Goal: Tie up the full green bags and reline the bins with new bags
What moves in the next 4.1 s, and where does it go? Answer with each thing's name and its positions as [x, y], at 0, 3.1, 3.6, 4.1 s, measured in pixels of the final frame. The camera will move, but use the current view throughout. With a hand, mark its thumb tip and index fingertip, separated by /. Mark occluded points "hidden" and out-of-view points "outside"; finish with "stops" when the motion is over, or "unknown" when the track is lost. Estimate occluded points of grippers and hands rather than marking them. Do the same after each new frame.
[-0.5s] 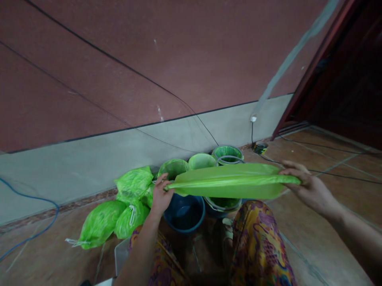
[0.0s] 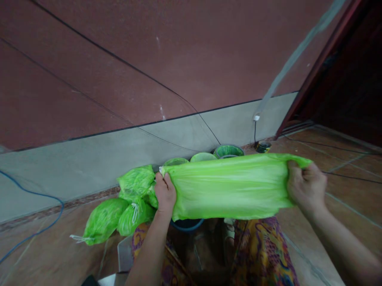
green plastic bin liner: [230, 188] [220, 201] [200, 200] [185, 199]
left hand: [167, 174]/[169, 179] [182, 212]/[185, 205] unknown
right hand: [291, 164]/[289, 170] [244, 191]/[244, 194] [196, 206]/[192, 205] [190, 198]/[189, 200]

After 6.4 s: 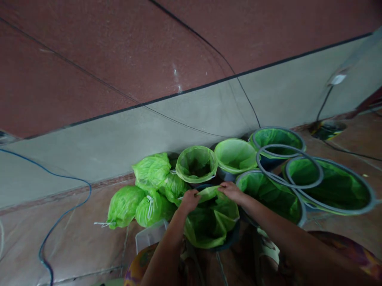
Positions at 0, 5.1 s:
left hand: [199, 196]/[200, 200] [192, 231]/[192, 229]

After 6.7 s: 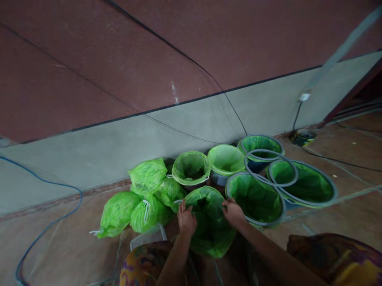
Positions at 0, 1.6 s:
gray plastic bin rim ring: [271, 168] [207, 212]
left hand: [191, 214]/[191, 205] [181, 201]/[183, 204]
right hand: [226, 206]/[223, 203] [227, 220]/[228, 226]

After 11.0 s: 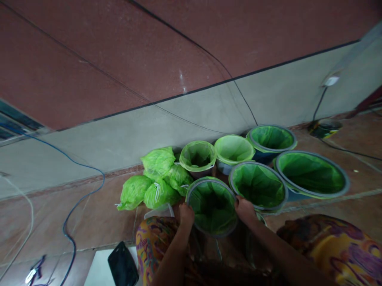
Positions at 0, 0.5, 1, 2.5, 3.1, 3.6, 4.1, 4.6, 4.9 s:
green plastic bin liner: [211, 207] [211, 207] [211, 205] [212, 206] [212, 205] [213, 207] [204, 202] [205, 203] [205, 205]
gray plastic bin rim ring: [212, 206] [220, 195] [255, 181] stops
left hand: [188, 207]/[188, 208] [182, 194]/[184, 200] [187, 205]/[188, 204] [194, 180]/[196, 181] [191, 180]/[191, 179] [197, 185]/[197, 184] [190, 184]/[183, 178] [191, 181]/[194, 181] [188, 185]/[191, 186]
right hand: [237, 201]/[236, 202] [247, 195]/[247, 192] [275, 196]/[283, 195] [204, 178]/[203, 179] [208, 175]/[204, 174] [208, 181]/[205, 181] [221, 190]/[221, 191] [208, 175]/[207, 178] [209, 182]/[206, 180]

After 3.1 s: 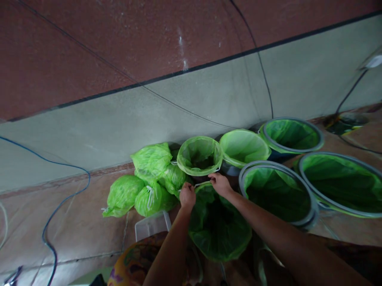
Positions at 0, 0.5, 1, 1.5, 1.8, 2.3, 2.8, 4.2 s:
green plastic bin liner: [219, 223] [220, 224] [208, 217] [210, 220] [210, 221] [211, 221] [210, 222] [207, 214]
left hand: [191, 186]/[191, 185] [199, 192]/[198, 190] [190, 192]/[182, 183] [191, 188]/[194, 188] [188, 193]/[191, 194] [190, 179]/[192, 184] [194, 189]/[193, 188] [185, 192]/[189, 191]
right hand: [212, 180]/[207, 178] [213, 188]/[209, 187] [228, 200]/[228, 200] [213, 181]/[211, 183] [214, 189]/[210, 185] [208, 177]/[208, 182] [206, 187]/[206, 188] [222, 191]/[222, 190]

